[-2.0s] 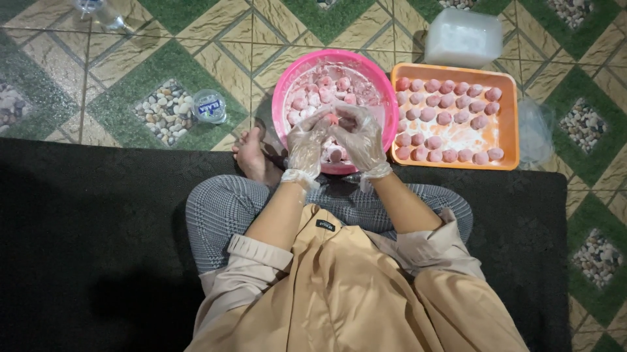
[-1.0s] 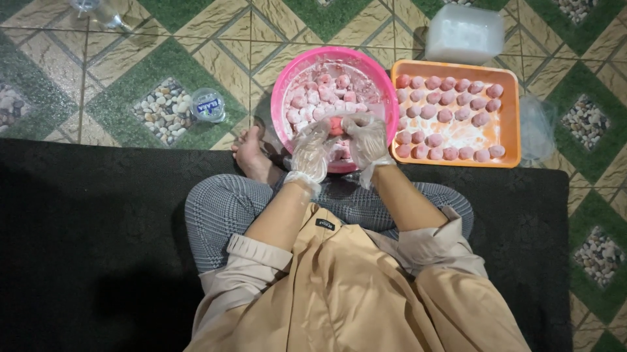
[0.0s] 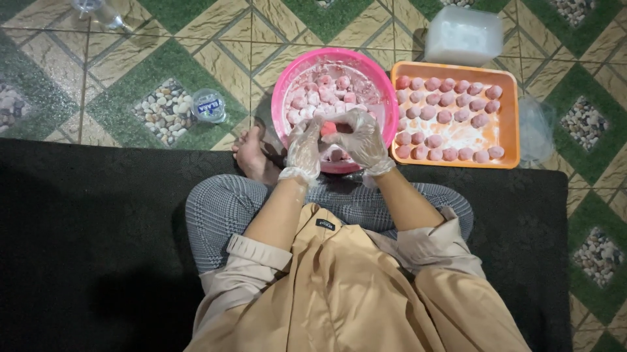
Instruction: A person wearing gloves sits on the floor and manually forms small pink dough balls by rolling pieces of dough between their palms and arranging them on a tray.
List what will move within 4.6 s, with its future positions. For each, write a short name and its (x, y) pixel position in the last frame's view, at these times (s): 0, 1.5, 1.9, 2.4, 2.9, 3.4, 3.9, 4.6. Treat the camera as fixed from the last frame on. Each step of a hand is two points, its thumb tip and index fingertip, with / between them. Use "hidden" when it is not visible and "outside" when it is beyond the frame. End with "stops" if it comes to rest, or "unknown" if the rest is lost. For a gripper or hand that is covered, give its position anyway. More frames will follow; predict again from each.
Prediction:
left hand: (323, 110)/(323, 121) (327, 126)/(326, 122) (323, 123)/(331, 128) (324, 118)/(329, 139) (296, 131)/(333, 133) (334, 110)/(335, 114) stops
right hand: (322, 143)/(329, 117) (332, 127)/(334, 116) (340, 119)/(337, 126) (330, 133)/(334, 129) (350, 115)/(340, 109) (330, 124)/(332, 110) (335, 123)/(339, 114) (340, 119)/(339, 109)

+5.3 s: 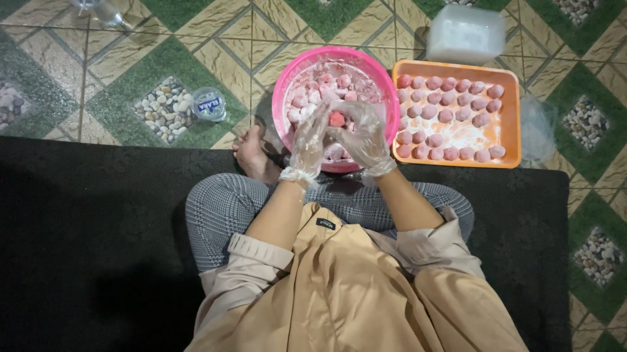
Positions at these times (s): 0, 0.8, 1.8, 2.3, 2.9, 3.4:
pink dough ball: (336, 119) (313, 130) hidden hidden hidden (307, 136)
left hand: (334, 121)/(334, 107) (300, 109)/(316, 121) (315, 120)/(312, 112) (284, 104)/(306, 93) (284, 97)/(309, 91) (274, 102)/(308, 92)
right hand: (325, 133)/(331, 108) (336, 116)/(342, 101) (301, 170)/(298, 125) (305, 197)/(293, 139) (307, 206)/(294, 148) (319, 176)/(320, 119)

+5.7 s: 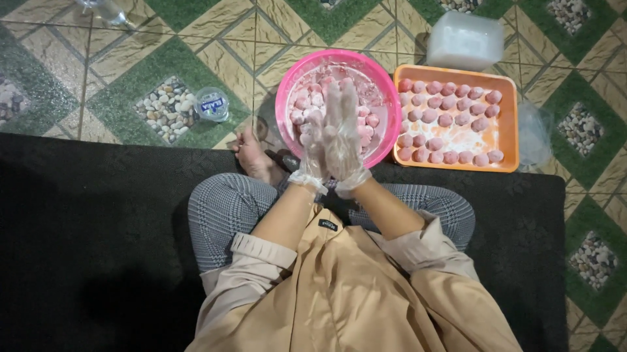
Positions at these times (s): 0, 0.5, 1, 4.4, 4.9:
left hand: (310, 125)/(325, 111) (331, 132)/(321, 116) (308, 119)/(327, 101) (321, 132)/(332, 113) (325, 129)/(329, 108)
right hand: (323, 127)/(327, 90) (324, 137)/(325, 101) (332, 135)/(341, 105) (342, 127)/(347, 86) (328, 139)/(331, 100)

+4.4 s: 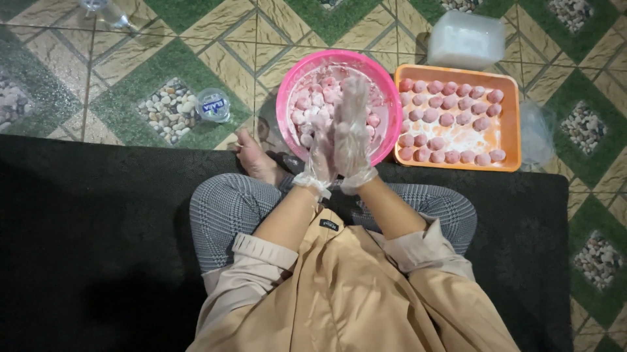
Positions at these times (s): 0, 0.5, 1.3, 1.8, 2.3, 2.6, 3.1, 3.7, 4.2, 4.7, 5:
pink dough ball: hidden hidden hidden hidden hidden hidden (327, 132) (331, 139) (335, 144) stops
left hand: (320, 132)/(332, 113) (325, 129)/(329, 108) (312, 123)/(335, 104) (348, 130)/(328, 112) (286, 114)/(323, 99) (276, 115)/(319, 90) (287, 105)/(319, 99) (304, 109)/(309, 114) (328, 102)/(342, 122) (334, 113)/(323, 132) (326, 119)/(345, 112)
right hand: (340, 127)/(345, 86) (326, 140)/(329, 101) (335, 132)/(339, 93) (322, 137)/(324, 101) (316, 192)/(314, 137) (318, 189)/(318, 138) (322, 175)/(328, 128) (318, 200)/(316, 137) (332, 152)/(337, 126) (337, 138)/(335, 136) (328, 149)/(331, 139)

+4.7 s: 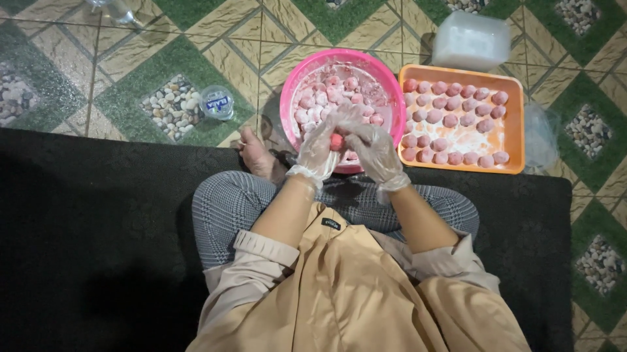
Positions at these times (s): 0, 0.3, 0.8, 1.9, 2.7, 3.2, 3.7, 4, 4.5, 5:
pink dough ball: (336, 143) (335, 144) (334, 142) (341, 142) (338, 133) (332, 131) (326, 129) (325, 128) (324, 127) (334, 127)
left hand: (338, 110)/(327, 129) (329, 117)/(348, 110) (321, 114)/(344, 107) (338, 107)/(343, 113) (333, 107)/(335, 117) (304, 109)/(323, 90) (294, 105)/(319, 91) (305, 113)/(310, 120) (311, 106)/(323, 89) (315, 119)/(333, 95)
right hand: (341, 136)/(339, 134) (331, 147)/(334, 137) (346, 135)/(339, 128) (340, 142)/(337, 142) (331, 133)/(338, 118) (310, 189)/(316, 132) (322, 161)/(336, 121) (316, 197)/(315, 136) (324, 162)/(335, 122) (342, 157)/(340, 119)

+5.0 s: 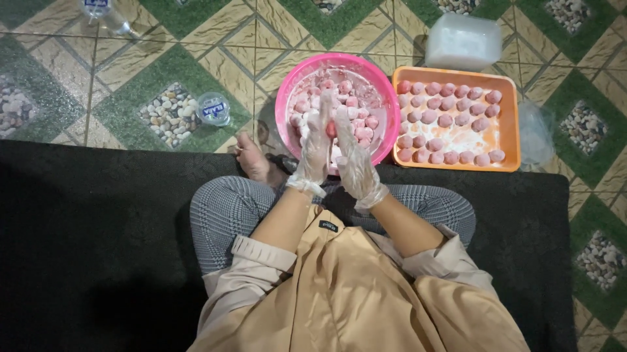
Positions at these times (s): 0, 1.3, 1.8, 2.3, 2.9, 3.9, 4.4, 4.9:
pink dough ball: (331, 129) (336, 125) (330, 130) (324, 136) (322, 139) (316, 140) (314, 141) (326, 148)
left hand: (312, 122)/(329, 97) (320, 124)/(333, 103) (303, 120)/(329, 107) (307, 106)/(305, 109) (305, 111)/(317, 103) (285, 118)/(309, 97) (281, 118)/(304, 94) (305, 116)/(329, 106)
right hand: (339, 159)/(337, 122) (332, 161)/(337, 121) (313, 174)/(316, 136) (342, 162)/(330, 127) (318, 192)/(321, 129) (320, 208)/(307, 148) (319, 183)/(311, 143) (321, 150)/(324, 134)

